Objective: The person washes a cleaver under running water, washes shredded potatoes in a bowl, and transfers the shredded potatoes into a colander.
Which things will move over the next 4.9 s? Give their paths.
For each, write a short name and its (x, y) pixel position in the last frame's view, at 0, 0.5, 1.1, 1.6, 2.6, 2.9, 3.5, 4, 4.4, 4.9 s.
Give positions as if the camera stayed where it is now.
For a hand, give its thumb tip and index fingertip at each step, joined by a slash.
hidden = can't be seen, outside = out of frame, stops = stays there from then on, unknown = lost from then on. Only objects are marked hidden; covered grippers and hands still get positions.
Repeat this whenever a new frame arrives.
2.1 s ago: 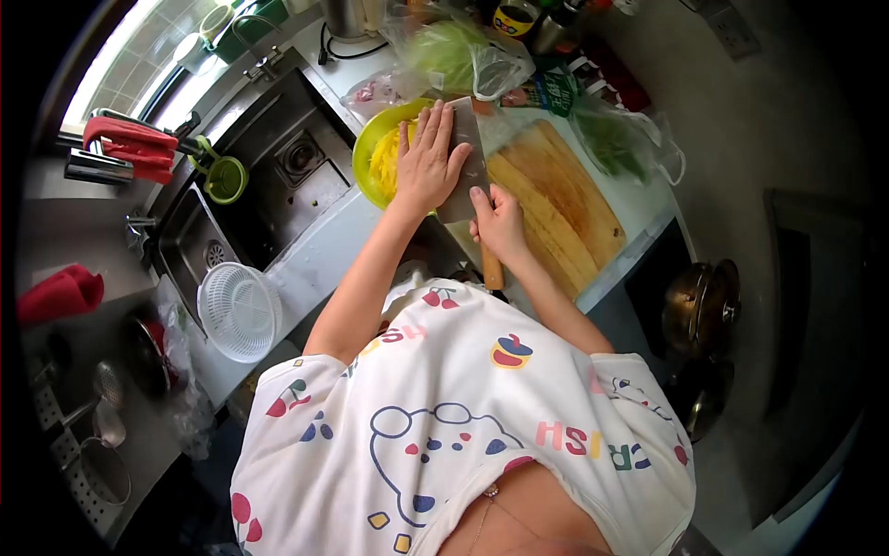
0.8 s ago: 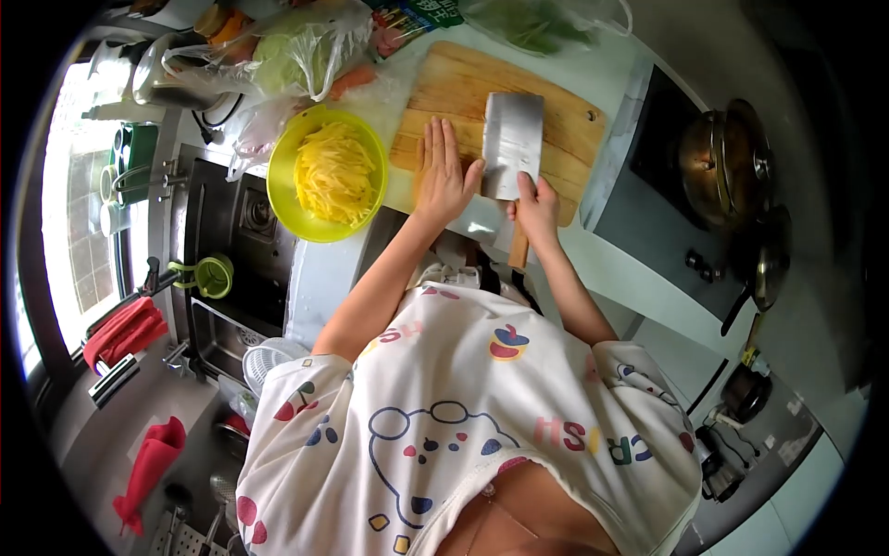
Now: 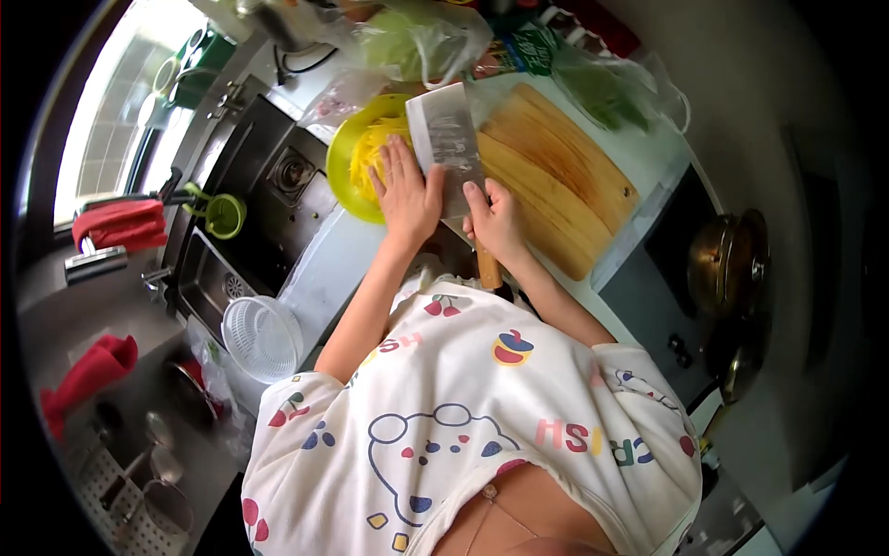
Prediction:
steel cleaver with wooden handle: (451, 164) (466, 156) (455, 166) (313, 208) (208, 230) (209, 240) (208, 252) (198, 236) (216, 220) (266, 197)
left hand: (439, 169)/(396, 139) (385, 162)/(381, 134) (348, 156)/(346, 147) (202, 229)/(198, 218) (194, 232)/(185, 214) (190, 239)/(177, 231) (187, 260)/(176, 247) (188, 241)/(176, 230) (214, 247)/(207, 243) (209, 210)/(212, 202)
right hand: (467, 185)/(476, 207) (479, 168)/(486, 188) (464, 184)/(467, 192) (321, 222)/(329, 228) (203, 235)/(210, 249) (200, 245)/(207, 257) (210, 249)/(206, 248) (190, 236)/(189, 235) (206, 214)/(201, 218) (264, 193)/(253, 196)

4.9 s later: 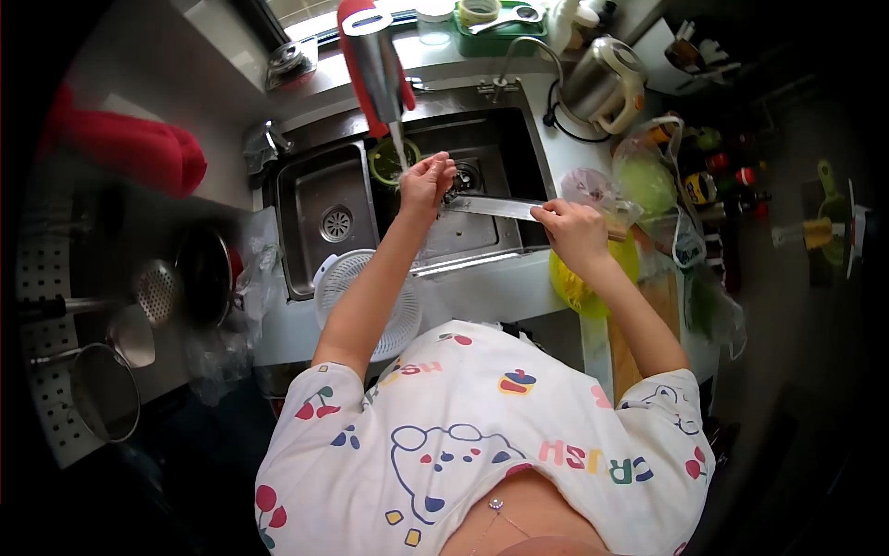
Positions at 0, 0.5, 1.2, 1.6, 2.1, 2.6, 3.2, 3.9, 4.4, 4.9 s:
steel cleaver with wooden handle: (511, 210) (627, 287) (650, 340) (645, 338) (645, 338) hidden hidden hidden hidden hidden
lime green plastic bowl: (593, 271) (593, 271) (593, 271) (593, 271) (567, 263) (448, 206) (435, 219) stops
shredded potatoes: (583, 274) (583, 274) (583, 274) (583, 274) (559, 265) (447, 209) (434, 217) (430, 219) (422, 222) (419, 221)
white plastic colander: (368, 304) (368, 304) (368, 304) (368, 304) (368, 304) (368, 304) (368, 304) (368, 304) (330, 221) (327, 218)
left hand: (439, 158)/(445, 154) (634, 313)/(649, 299) (642, 343)/(657, 346) (614, 276)/(633, 269) (526, 242)/(532, 222) (400, 210)/(393, 196) (407, 218)/(397, 225) (354, 254)/(359, 225) (286, 233)/(286, 223) (305, 254)/(292, 247)
right hand: (548, 221)/(538, 213) (651, 326)/(652, 313) (653, 367)/(661, 361) (646, 335)/(653, 328) (602, 285)/(605, 278) (497, 205)/(495, 202) (472, 213)/(474, 211) (465, 207)/(471, 198) (445, 221)/(450, 216) (452, 228)/(455, 225)

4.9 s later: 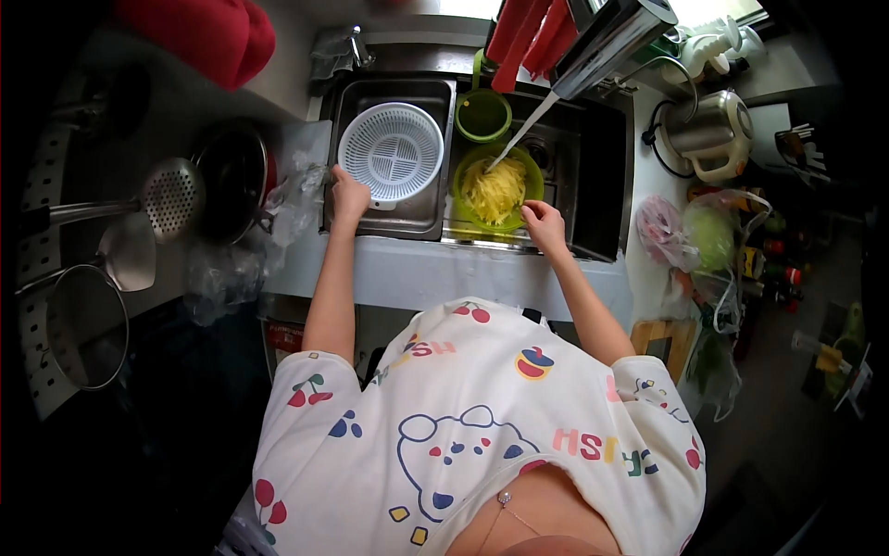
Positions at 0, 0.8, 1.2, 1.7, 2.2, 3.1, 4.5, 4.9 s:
shredded potatoes: (495, 189) (503, 182) (491, 192) (488, 177) (492, 175) (492, 182) (494, 183) (499, 170)
left hand: (354, 184)/(341, 171) (480, 187)/(475, 171) (487, 192)/(469, 185) (481, 186)/(474, 179) (493, 205)/(485, 166) (490, 183)/(471, 179) (492, 180)/(475, 179) (482, 175)/(490, 157)
right hand: (523, 208)/(525, 204) (511, 182)/(515, 165) (495, 188)/(503, 170) (489, 174)/(495, 167) (494, 200)/(493, 172) (495, 179)/(503, 171) (496, 169)/(503, 166) (512, 170)/(508, 162)

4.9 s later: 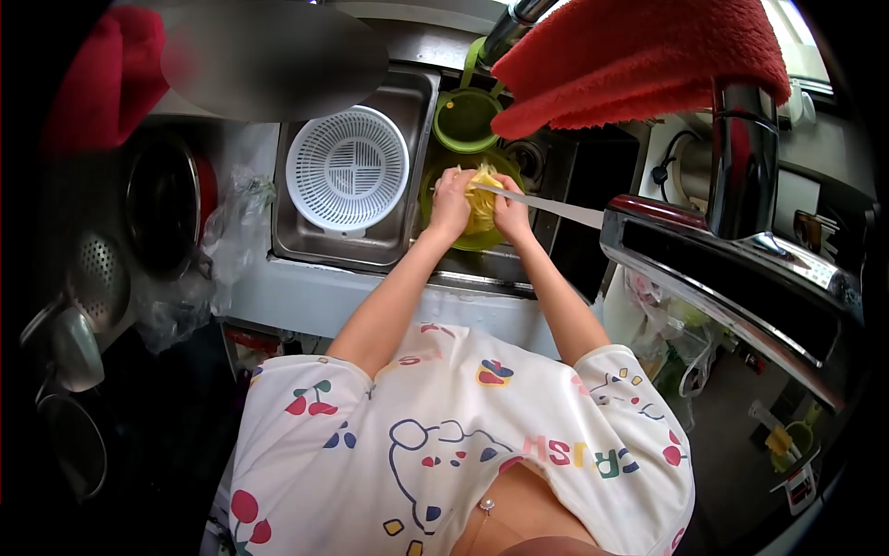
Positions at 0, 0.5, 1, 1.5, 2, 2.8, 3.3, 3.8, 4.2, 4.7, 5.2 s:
left hand: (459, 194)/(471, 172) (463, 221)/(460, 182) (469, 191)/(446, 178) (465, 194)/(471, 176) (466, 211)/(459, 185) (460, 211)/(449, 180) (466, 204)/(453, 167) (458, 201)/(458, 182) (465, 197)/(470, 172) (469, 230)/(467, 186) (464, 203)/(465, 182)
right hand: (495, 188)/(492, 177) (466, 210)/(467, 178) (486, 187)/(494, 177) (494, 200)/(492, 185) (467, 213)/(471, 184) (466, 221)/(456, 192) (487, 215)/(480, 181) (481, 196)/(480, 178) (487, 197)/(496, 176) (471, 209)/(473, 178) (488, 189)/(491, 170)

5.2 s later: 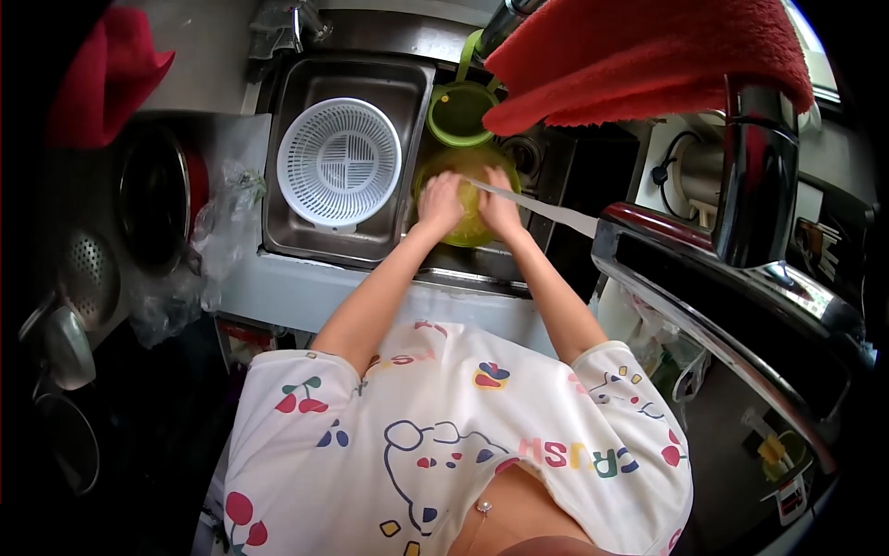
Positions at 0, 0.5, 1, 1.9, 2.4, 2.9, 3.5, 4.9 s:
shredded potatoes: (469, 200) (470, 194) (473, 197) (474, 204) (486, 181) (467, 192) (473, 202) (471, 194)
left hand: (459, 199)/(460, 178) (464, 183)/(456, 172) (468, 233)/(462, 203) (462, 179)/(438, 172) (457, 188)/(473, 170) (460, 216)/(465, 179) (465, 184)/(450, 173) (455, 192)/(460, 177)
right hand: (483, 185)/(487, 166) (478, 183)/(482, 171) (482, 212)/(485, 185) (487, 176)/(483, 171) (487, 194)/(488, 175) (465, 214)/(469, 185) (491, 179)/(496, 166) (479, 188)/(479, 173)

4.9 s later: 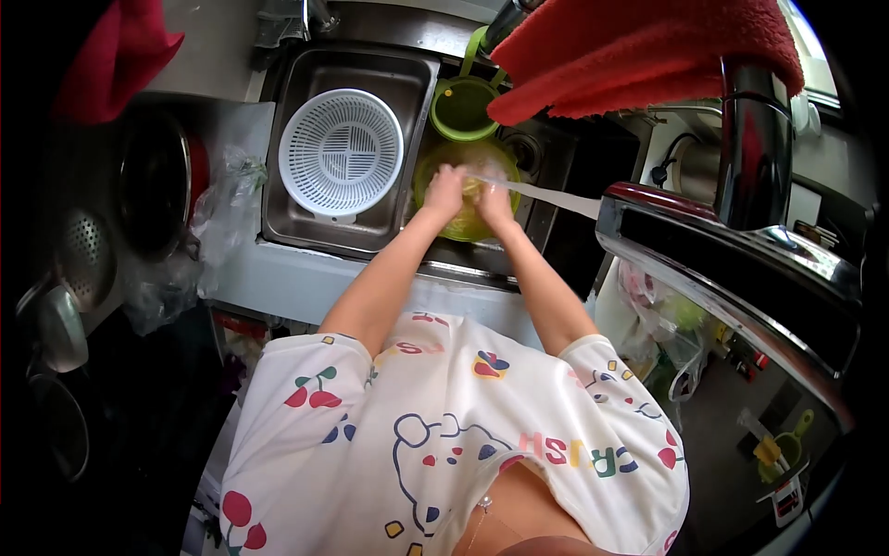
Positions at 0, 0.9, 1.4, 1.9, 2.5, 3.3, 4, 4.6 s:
shredded potatoes: (471, 189) (475, 187) (467, 190) (474, 195) (469, 201) (473, 195) (476, 198) (343, 156)
left hand: (456, 187)/(461, 172) (460, 196)/(466, 168) (462, 188)/(463, 184) (465, 203)/(469, 172) (453, 172)/(438, 162) (467, 179)/(468, 168) (472, 183)/(473, 171) (330, 140)/(332, 123)
right hand: (479, 184)/(479, 168) (479, 192)/(482, 164) (465, 193)/(467, 184) (481, 194)/(483, 170) (487, 169)/(495, 158) (486, 178)/(480, 169) (488, 182)/(481, 170) (344, 134)/(344, 119)

